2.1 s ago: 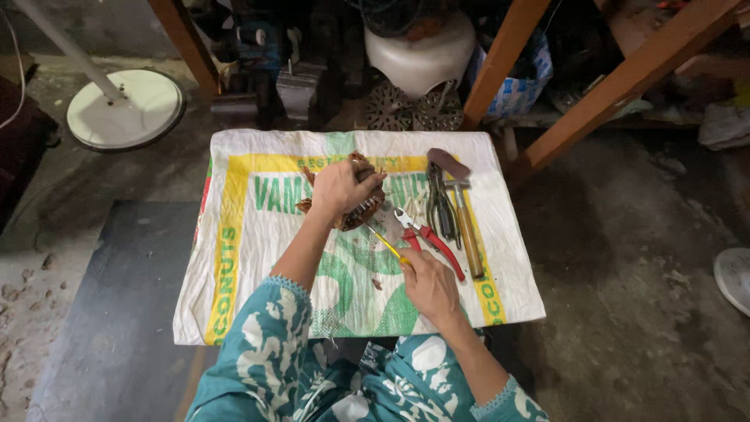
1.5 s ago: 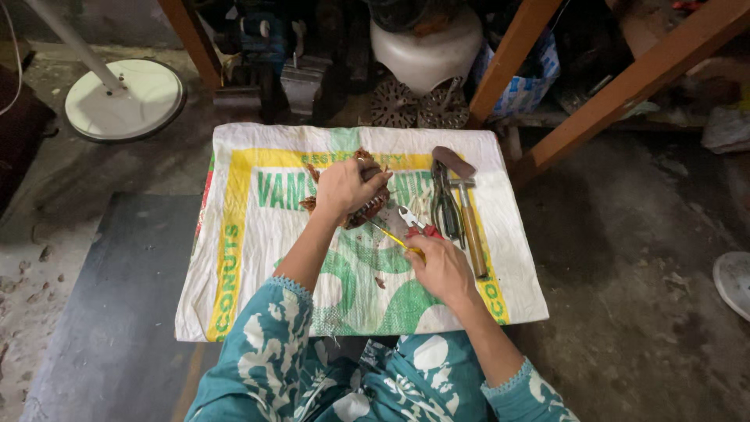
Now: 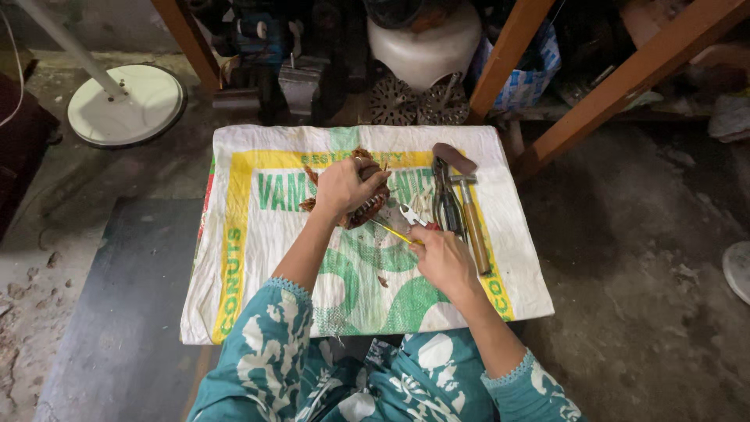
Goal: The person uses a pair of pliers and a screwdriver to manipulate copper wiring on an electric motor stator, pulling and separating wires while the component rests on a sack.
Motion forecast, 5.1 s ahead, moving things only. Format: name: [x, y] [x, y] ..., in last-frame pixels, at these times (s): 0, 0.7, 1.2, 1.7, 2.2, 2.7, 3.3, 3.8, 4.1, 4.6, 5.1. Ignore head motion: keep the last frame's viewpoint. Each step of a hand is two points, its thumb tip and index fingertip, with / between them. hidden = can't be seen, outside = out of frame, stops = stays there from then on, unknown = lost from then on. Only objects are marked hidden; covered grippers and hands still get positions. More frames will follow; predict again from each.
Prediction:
yellow-handled screwdriver: [403, 238] [399, 233] [398, 243] [405, 238] [402, 229] [402, 221] [402, 238] [404, 236] [408, 237] [398, 231] [398, 237]
right hand: [415, 245]/[413, 238] [411, 238]/[408, 235] [408, 252]/[405, 243] [413, 245]/[411, 240] [412, 236]/[409, 230] [413, 227]/[407, 220] [415, 245]/[409, 238] [414, 243]/[411, 235] [415, 242]/[412, 235] [405, 235]/[404, 240] [417, 256]/[406, 244]

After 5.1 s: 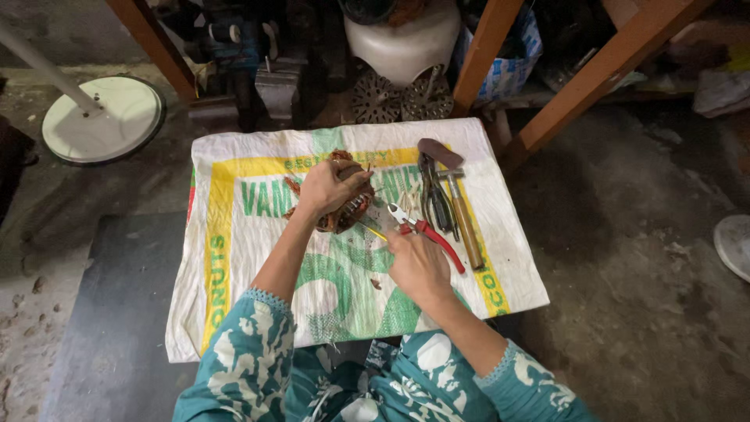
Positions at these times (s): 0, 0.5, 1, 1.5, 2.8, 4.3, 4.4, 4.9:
right hand: [403, 254]/[391, 243] [399, 267]/[390, 246] [401, 259]/[393, 247] [387, 253]/[391, 239] [404, 251]/[393, 231] [393, 255]/[393, 245] [390, 256]/[390, 245] [398, 262]/[389, 238]

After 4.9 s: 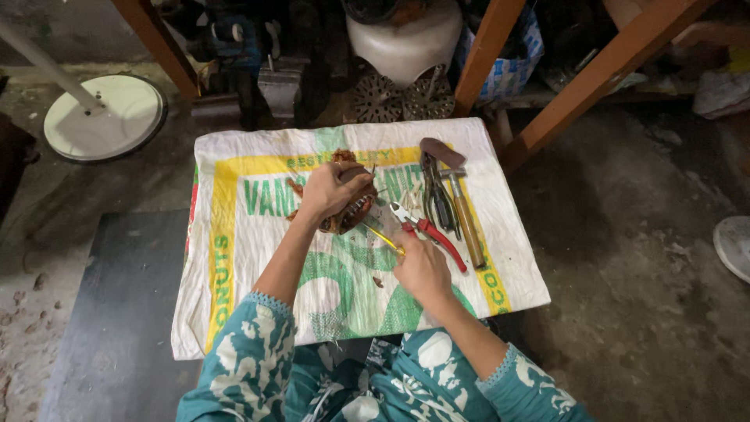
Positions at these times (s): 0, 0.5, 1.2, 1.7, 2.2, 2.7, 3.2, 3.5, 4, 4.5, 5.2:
right hand: [404, 262]/[395, 239] [399, 254]/[403, 241] [402, 262]/[396, 253] [398, 252]/[397, 239] [403, 253]/[399, 244] [407, 268]/[408, 254] [413, 262]/[404, 241] [416, 255]/[404, 240] [415, 256]/[403, 236] [411, 248]/[400, 233] [404, 260]/[396, 243]

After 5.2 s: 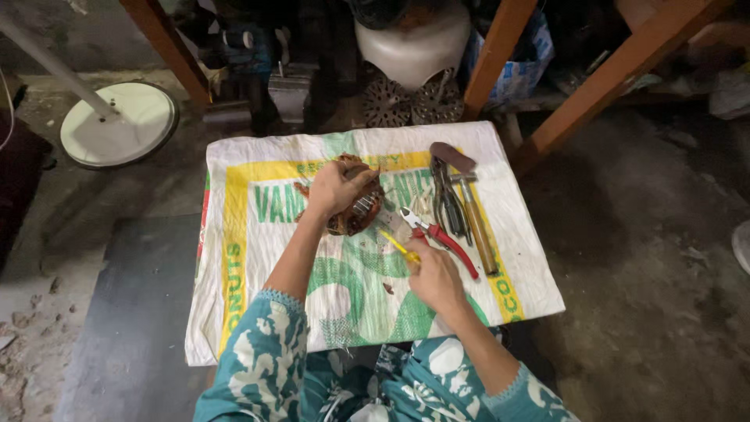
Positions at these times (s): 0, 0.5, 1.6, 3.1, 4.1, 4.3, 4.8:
yellow-handled screwdriver: [402, 250] [407, 241] [407, 225] [404, 247] [408, 251] [416, 246] [410, 250]
right hand: [416, 264]/[407, 247] [421, 256]/[414, 240] [418, 232]/[414, 226] [421, 256]/[410, 243] [426, 274]/[419, 252] [428, 268]/[425, 249] [422, 267]/[414, 244]

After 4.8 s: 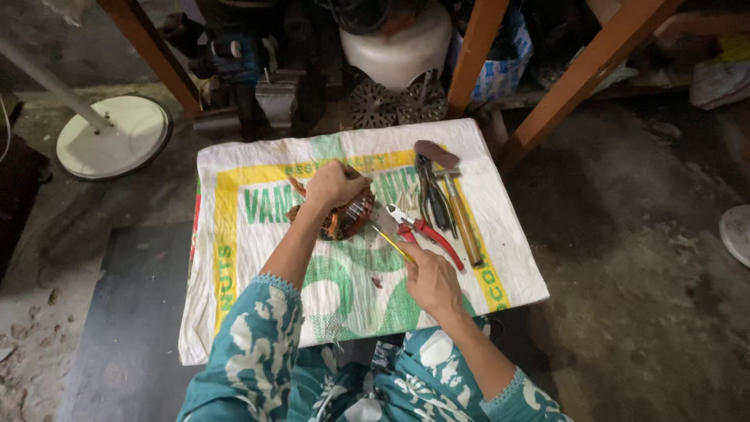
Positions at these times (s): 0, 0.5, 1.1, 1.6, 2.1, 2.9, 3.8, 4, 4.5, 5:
yellow-handled screwdriver: [396, 249] [390, 239] [393, 236] [388, 239] [389, 240] [389, 239] [390, 242] [392, 242] [382, 243] [385, 244]
right hand: [409, 265]/[400, 243] [411, 255]/[397, 242] [412, 249]/[395, 236] [412, 250]/[390, 239] [412, 251]/[391, 239] [411, 252]/[393, 240] [407, 256]/[393, 243] [408, 254]/[396, 242] [395, 258]/[385, 242] [399, 259]/[388, 241]

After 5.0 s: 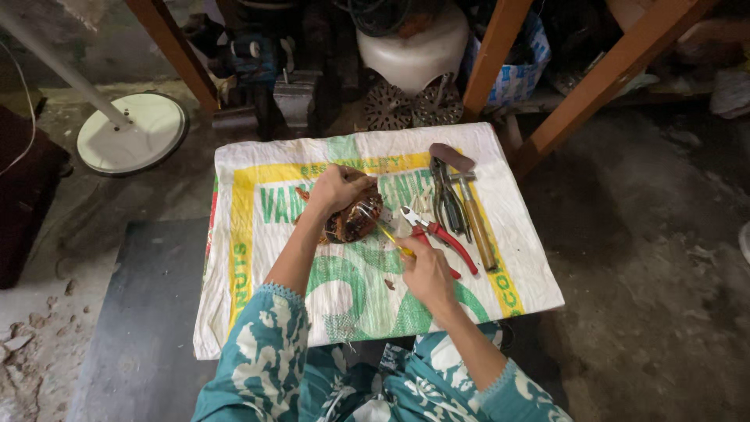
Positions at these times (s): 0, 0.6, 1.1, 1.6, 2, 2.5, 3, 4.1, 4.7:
right hand: [409, 257]/[398, 239] [420, 255]/[412, 241] [420, 251]/[415, 248] [408, 249]/[403, 236] [422, 251]/[407, 237] [422, 252]/[410, 237] [421, 247]/[410, 233] stops

